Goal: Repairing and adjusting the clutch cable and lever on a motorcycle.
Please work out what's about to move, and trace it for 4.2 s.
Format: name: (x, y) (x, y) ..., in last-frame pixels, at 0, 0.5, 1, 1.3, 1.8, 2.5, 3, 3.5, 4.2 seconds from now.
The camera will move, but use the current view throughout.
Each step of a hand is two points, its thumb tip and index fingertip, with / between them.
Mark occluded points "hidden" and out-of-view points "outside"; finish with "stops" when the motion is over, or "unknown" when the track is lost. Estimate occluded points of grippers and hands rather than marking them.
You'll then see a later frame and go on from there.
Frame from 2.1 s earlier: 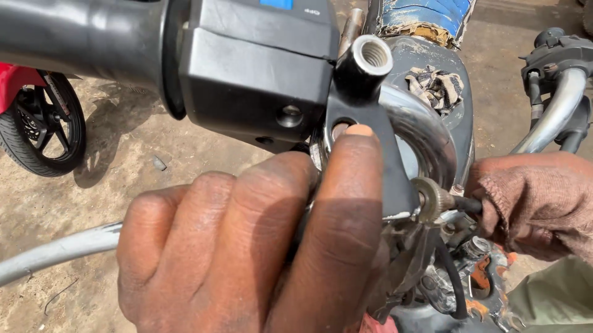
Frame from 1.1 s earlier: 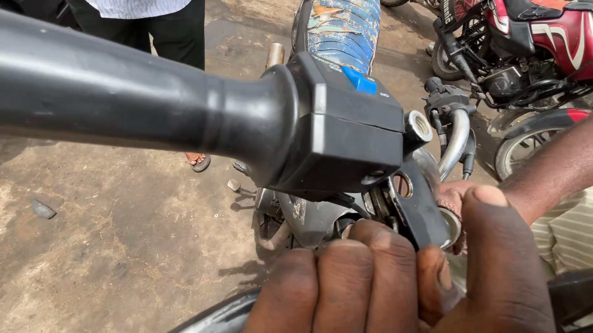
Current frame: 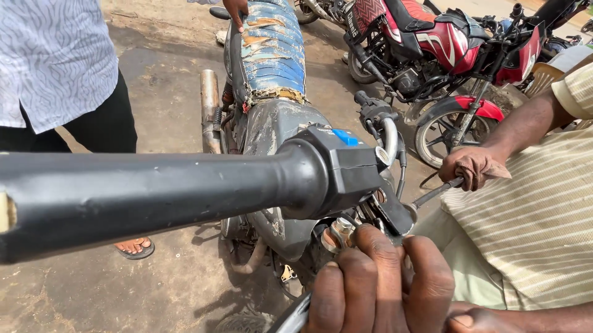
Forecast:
pliers with pink-red handles: (419, 274) (406, 299) (399, 313) (359, 307) outside (364, 332) (348, 313) outside hidden
silver handlebar lever: (301, 314) (289, 287) (295, 277) (285, 269) (271, 260) (256, 250) (329, 247) (295, 256) (327, 222)
knurled metal cable adjuster: (410, 212) (410, 212) (410, 212) (410, 212) (410, 212) (410, 212) (347, 192) (340, 208) (340, 208)
left hand: (389, 229)/(401, 241) (401, 228)/(406, 220) (448, 264)/(403, 210) (396, 239)/(378, 202) (343, 263)/(337, 225) (312, 223)/(304, 195) (333, 233)/(328, 204) (299, 258)/(299, 240) (331, 239)/(317, 218)

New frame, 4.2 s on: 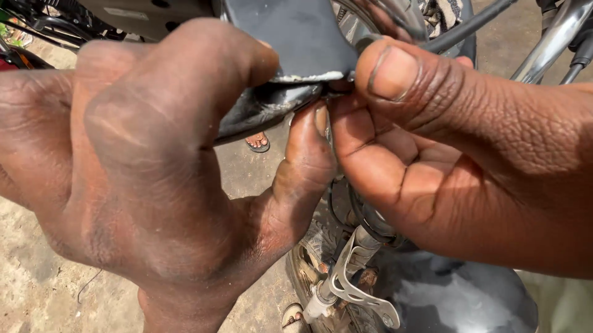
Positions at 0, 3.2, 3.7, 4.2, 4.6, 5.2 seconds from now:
knurled metal cable adjuster: (371, 46) (371, 46) (371, 46) (371, 46) (371, 46) outside
left hand: (259, 151)/(213, 110) (118, 137)/outside unknown

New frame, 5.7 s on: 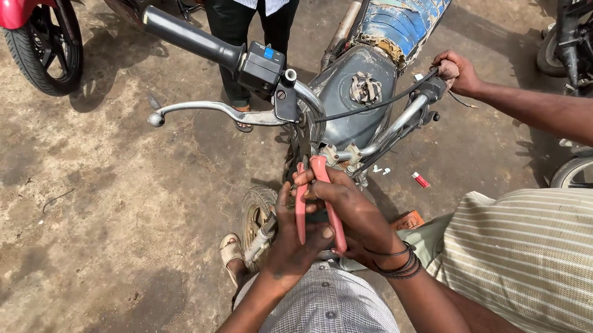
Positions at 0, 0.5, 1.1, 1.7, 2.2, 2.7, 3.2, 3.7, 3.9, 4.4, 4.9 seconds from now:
pliers with pink-red handles: (312, 178) (327, 180) (332, 161) (320, 183) (305, 184) (304, 169) (310, 187) (298, 178) (296, 187) (308, 188) (302, 188)
knurled metal cable adjuster: (310, 120) (316, 139) (315, 132) (320, 127) (311, 135) (321, 138) (305, 135) (312, 128) (315, 146) (309, 135) (310, 135)
left hand: (328, 226)/(290, 184) (373, 242)/(320, 182) (384, 210)/(340, 176) (348, 235)/(315, 203) (321, 231)/(293, 204) (300, 196)/(281, 164) (338, 234)/(279, 181) (303, 232)/(276, 183) (289, 218)/(278, 175) (330, 235)/(282, 195) (318, 232)/(282, 193)
right hand: (314, 185)/(302, 180) (332, 167)/(321, 181) (324, 161)/(328, 140) (305, 173)/(302, 170) (290, 182)/(289, 172) (290, 164)/(295, 151) (296, 175)/(294, 159) (283, 174)/(287, 155) (283, 177)/(286, 162) (295, 181)/(300, 150) (288, 183)/(286, 157)

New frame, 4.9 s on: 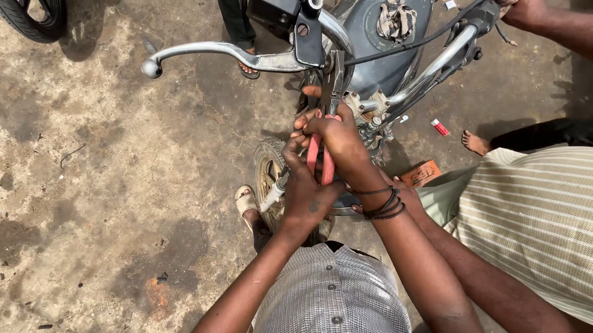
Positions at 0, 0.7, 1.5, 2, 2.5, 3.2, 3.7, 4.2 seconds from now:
pliers with pink-red handles: (326, 130) (326, 121) (321, 120) (310, 109) (333, 134) (319, 102) (332, 119) (325, 103)
left hand: (345, 181)/(301, 136) (345, 177)/(285, 118) (326, 168)/(289, 112) (304, 131)/(284, 91) (364, 189)/(303, 124) (316, 121)/(306, 86) (356, 173)/(307, 119) (337, 143)/(306, 97)
right hand: (309, 124)/(306, 92) (315, 119)/(316, 84) (302, 104)/(307, 96) (296, 91)/(301, 85) (316, 122)/(313, 76) (309, 88)/(303, 88) (317, 108)/(316, 80) (313, 97)/(312, 83)

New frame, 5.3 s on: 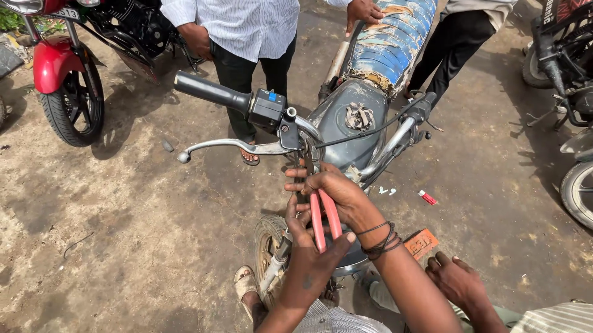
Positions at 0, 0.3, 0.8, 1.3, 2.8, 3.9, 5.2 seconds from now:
pliers with pink-red handles: (318, 196) (301, 188) (302, 188) (331, 197) (295, 180) (294, 196) (297, 190)
knurled metal cable adjuster: (309, 147) (309, 145) (314, 155) (334, 155) (306, 153) (308, 150) (309, 162)
left hand: (346, 235)/(293, 194) (313, 229)/(274, 185) (299, 204)/(285, 169) (340, 225)/(304, 184) (305, 123)/(288, 94) (308, 134)/(295, 107) (305, 145)/(305, 114)
right hand: (307, 188)/(296, 164) (292, 192)/(290, 162) (292, 184)/(291, 182) (318, 191)/(315, 185) (284, 184)/(286, 171) (287, 203)/(285, 182) (282, 186)/(286, 175)

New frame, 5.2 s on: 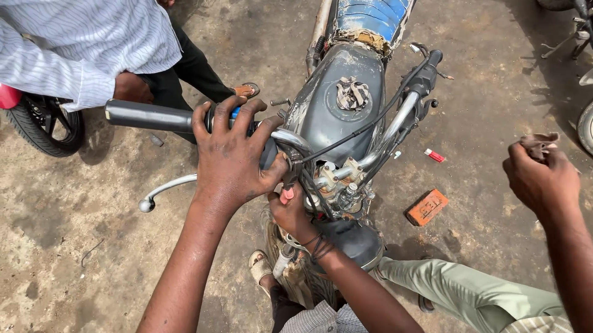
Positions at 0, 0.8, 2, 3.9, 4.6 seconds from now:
pliers with pink-red handles: (286, 194) (310, 224) (287, 234) (337, 260) hidden
left hand: (281, 160)/(276, 120) (282, 164)/(291, 148) (274, 138)/(282, 112) (294, 174)/(308, 131) (287, 160)/(299, 139)
right hand: (268, 192)/(271, 180) (301, 230)/(311, 183) (273, 239)/(274, 204) (345, 243)/(335, 232) (364, 218)/(359, 212)

